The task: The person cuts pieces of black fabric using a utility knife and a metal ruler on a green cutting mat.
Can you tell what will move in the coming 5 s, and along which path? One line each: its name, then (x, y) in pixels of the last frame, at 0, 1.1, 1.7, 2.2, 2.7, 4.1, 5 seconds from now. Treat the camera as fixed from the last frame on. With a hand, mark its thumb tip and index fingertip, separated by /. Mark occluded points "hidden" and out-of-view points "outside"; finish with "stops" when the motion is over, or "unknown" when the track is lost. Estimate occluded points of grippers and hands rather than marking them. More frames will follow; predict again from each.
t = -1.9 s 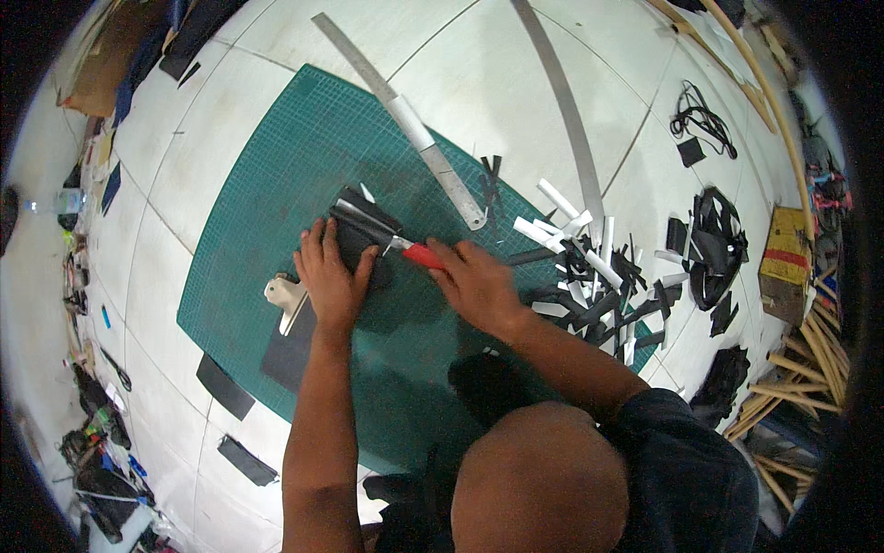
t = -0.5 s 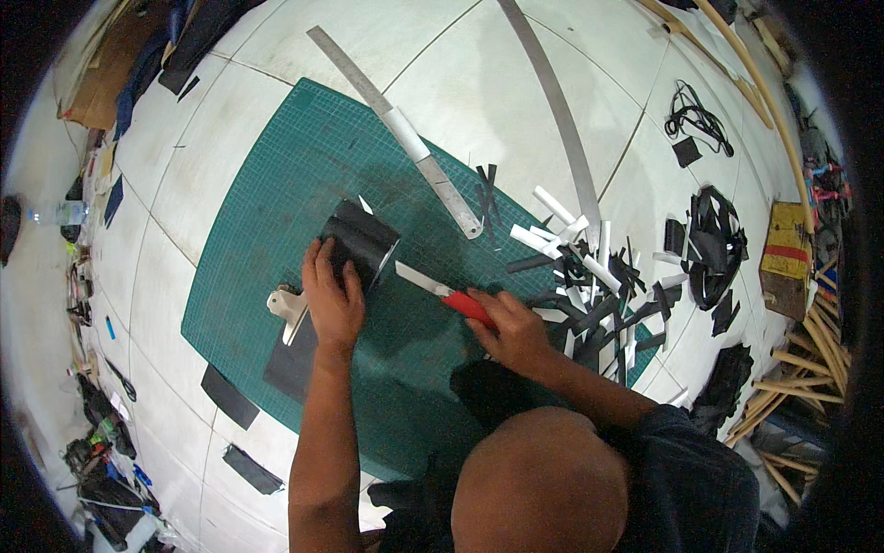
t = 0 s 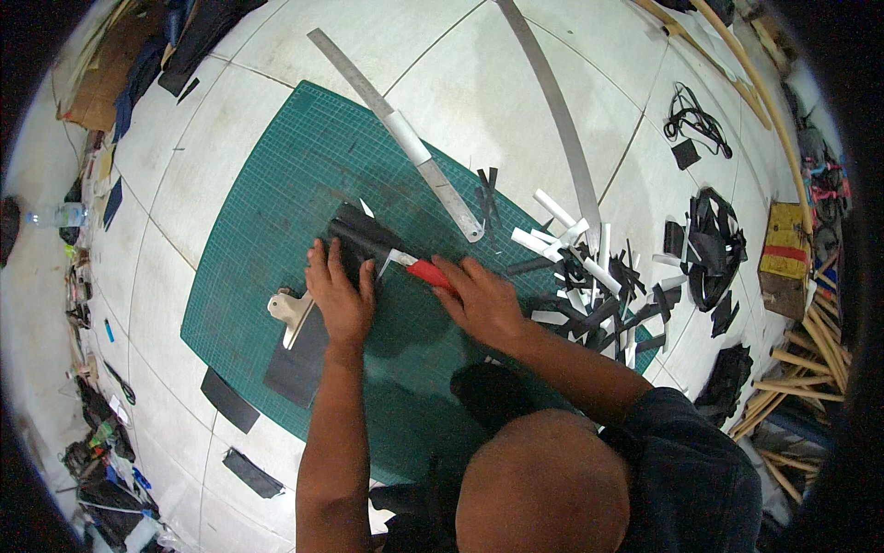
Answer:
red-handled utility knife: (417, 267) (398, 251) (382, 205) (468, 253) stops
stack of long black fabric strips: (337, 289) (337, 289) (337, 289) (337, 289) (303, 340) (321, 325) (110, 295)
large metal bulldog clip: (291, 311) (291, 311) (291, 311) (291, 311) (291, 311) (378, 304) (525, 365)
left hand: (366, 262)/(335, 239) (377, 265)/(340, 241) (379, 265)/(342, 238) (322, 293)/(293, 279) (306, 362)/(277, 381) (296, 368)/(293, 361) (28, 312)/(18, 276)
right hand: (439, 294)/(438, 259) (427, 271)/(422, 240) (408, 230)/(409, 197) (485, 277)/(493, 251) (349, 302)/(327, 263) (365, 248)/(380, 264) (511, 331)/(521, 328)

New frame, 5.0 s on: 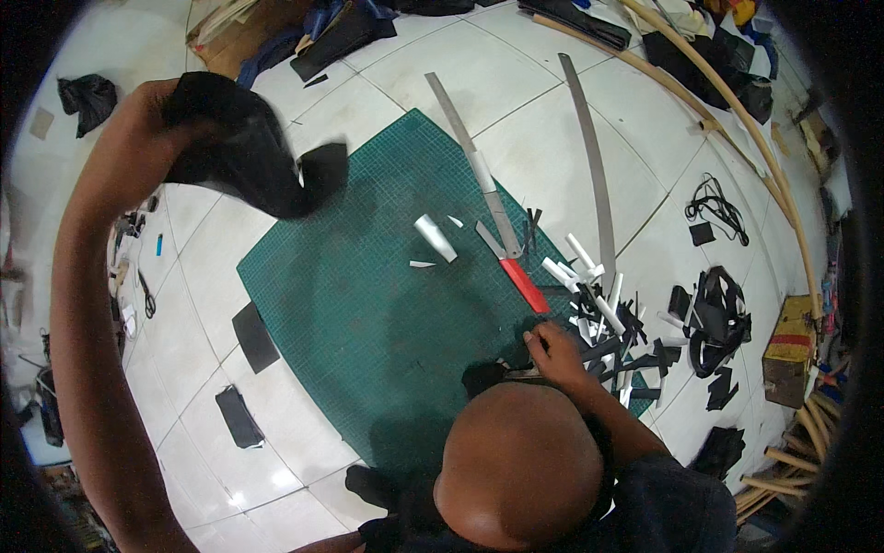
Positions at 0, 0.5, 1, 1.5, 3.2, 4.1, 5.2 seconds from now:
stack of long black fabric strips: (256, 163) (241, 191) (244, 243) (291, 294) (339, 321) (338, 312) (296, 300)
large metal bulldog clip: (532, 368) (536, 354) (529, 346) stops
left hand: (195, 122)/(193, 99) (153, 154)/(158, 137) (151, 190)/(157, 166) (225, 275)/(227, 267) (386, 385)/(417, 384) (392, 317)/(354, 291) (276, 285)/(279, 283)
right hand: (526, 341)/(534, 344) (524, 346)/(539, 338) (462, 331)/(470, 283) (382, 310)/(379, 294) (387, 345)/(395, 345) (371, 331)/(370, 300) (390, 349)/(382, 282)

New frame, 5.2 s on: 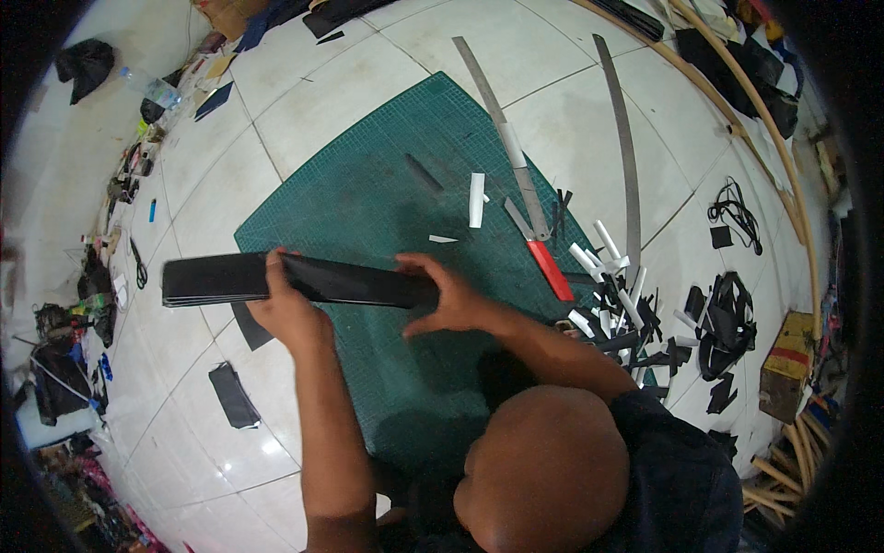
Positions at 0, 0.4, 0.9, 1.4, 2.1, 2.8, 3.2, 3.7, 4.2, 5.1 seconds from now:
stack of long black fabric strips: (307, 281) (338, 306) (360, 316) (398, 323) (366, 288) (355, 275) (385, 282) (393, 279) (400, 305) (311, 245)
left hand: (278, 257)/(282, 255) (287, 292)/(294, 287) (264, 333)/(283, 311) (331, 350)/(328, 339) (308, 340)/(304, 333) (311, 336)/(308, 328) (376, 297)/(342, 258) (367, 316)/(364, 288) (356, 329)/(350, 297) (335, 268)/(329, 257)
right hand: (404, 332)/(397, 257) (407, 317)/(395, 267) (427, 307)/(426, 302) (452, 300)/(458, 291) (446, 281)/(450, 268) (436, 280)/(431, 252) (440, 256)/(435, 244) (448, 250)/(440, 236) (448, 267)/(442, 247) (253, 186)/(239, 153)

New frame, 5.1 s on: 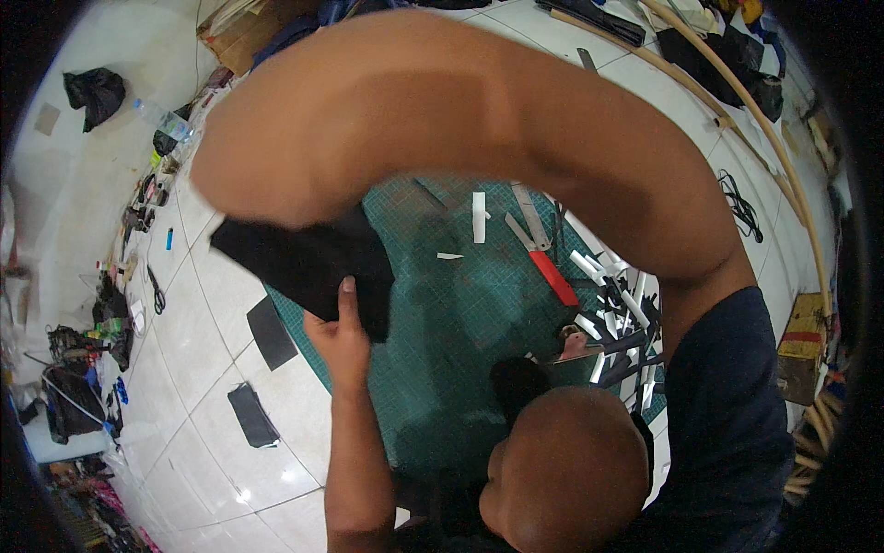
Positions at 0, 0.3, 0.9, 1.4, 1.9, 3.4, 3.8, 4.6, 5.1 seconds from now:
stack of long black fabric strips: (318, 263) (380, 297) (385, 317) (391, 316) (387, 325) (415, 338) (409, 343) (408, 327) (351, 279)
large metal bulldog clip: (573, 346) (573, 346) hidden hidden hidden (559, 351) (531, 293) (504, 277) (485, 279)
left hand: (340, 285)/(334, 277) (353, 340)/(348, 337) (346, 349)/(347, 338) (353, 349)/(350, 337) (354, 357)/(351, 348) (415, 310)/(410, 312) (414, 312)/(409, 317) (416, 313)/(412, 303) (324, 271)/(325, 262)
right hand: (267, 208)/(253, 181) (405, 243)/(414, 229) (433, 301)/(428, 290) (429, 302)/(431, 285) (429, 297)/(432, 279) (568, 365)/(565, 340) (539, 310)/(538, 294) (524, 287)/(521, 269) (509, 287)/(504, 268)

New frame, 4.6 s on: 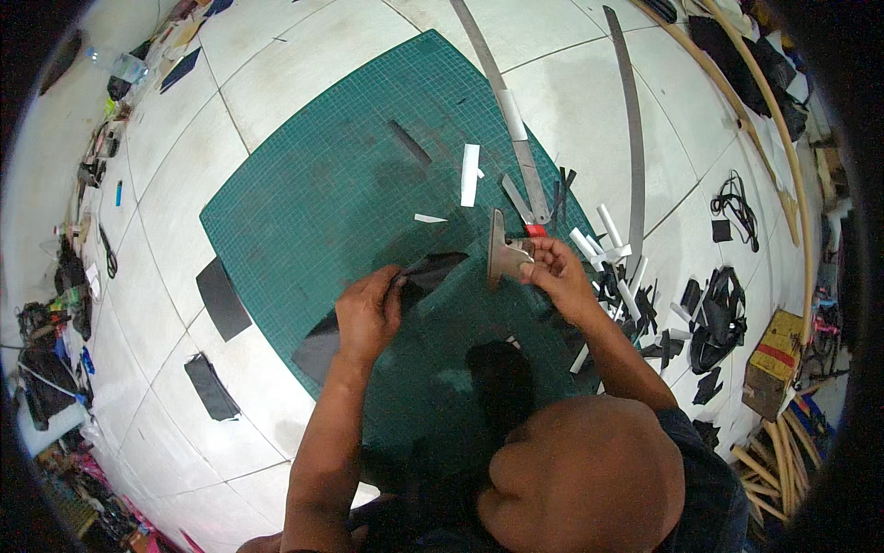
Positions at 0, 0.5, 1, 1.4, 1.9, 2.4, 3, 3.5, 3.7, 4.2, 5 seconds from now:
stack of long black fabric strips: (387, 297) (321, 251) (278, 210) (230, 225) (253, 202) (350, 259) (370, 284) (367, 279) (367, 279) (370, 283) (359, 290)
large metal bulldog clip: (507, 253) (487, 259) (407, 205) (421, 240) (392, 279) (345, 365) (301, 361) (309, 356) stops
left hand: (397, 283)/(394, 271) (286, 244)/(287, 227) (227, 217)/(231, 191) (149, 221)/(158, 190) (182, 202)/(195, 174) (343, 203)/(342, 208) (395, 244)/(386, 231) (359, 304)/(325, 264) (376, 291)/(344, 248) (378, 303)/(351, 264) (362, 358)/(335, 333)
right hand: (526, 265)/(523, 240) (511, 265)/(505, 240) (439, 205)/(429, 179) (440, 240)/(427, 221) (422, 270)/(415, 240) (366, 388)/(359, 362) (493, 298)/(504, 279) (501, 252)/(520, 221) (441, 241)/(450, 212) (453, 264)/(449, 250) (473, 237)/(478, 216)

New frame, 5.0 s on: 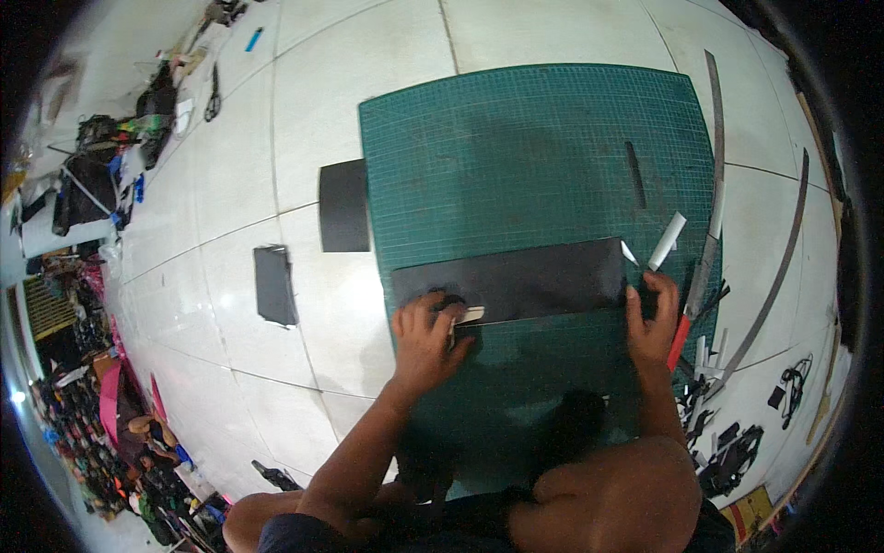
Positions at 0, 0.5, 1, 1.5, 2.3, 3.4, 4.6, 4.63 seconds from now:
stiff black rectangular template: (344, 206) (344, 198) (362, 175) (557, 283) (557, 270) (570, 265) (581, 266) (581, 266)
left hand: (466, 341)/(457, 306) (371, 232)/(320, 229) (330, 215)/(310, 191) (503, 273)/(490, 250) (508, 265)/(491, 246) (564, 287)/(564, 242) (580, 294)/(584, 247) (580, 294)/(585, 246)
right hand: (632, 293)/(646, 277) (641, 323)/(653, 311) (640, 329)/(653, 313) (594, 298)/(603, 284) (598, 281)/(606, 276) (599, 277)/(609, 277) (714, 271)/(721, 267) (711, 272)/(720, 268)

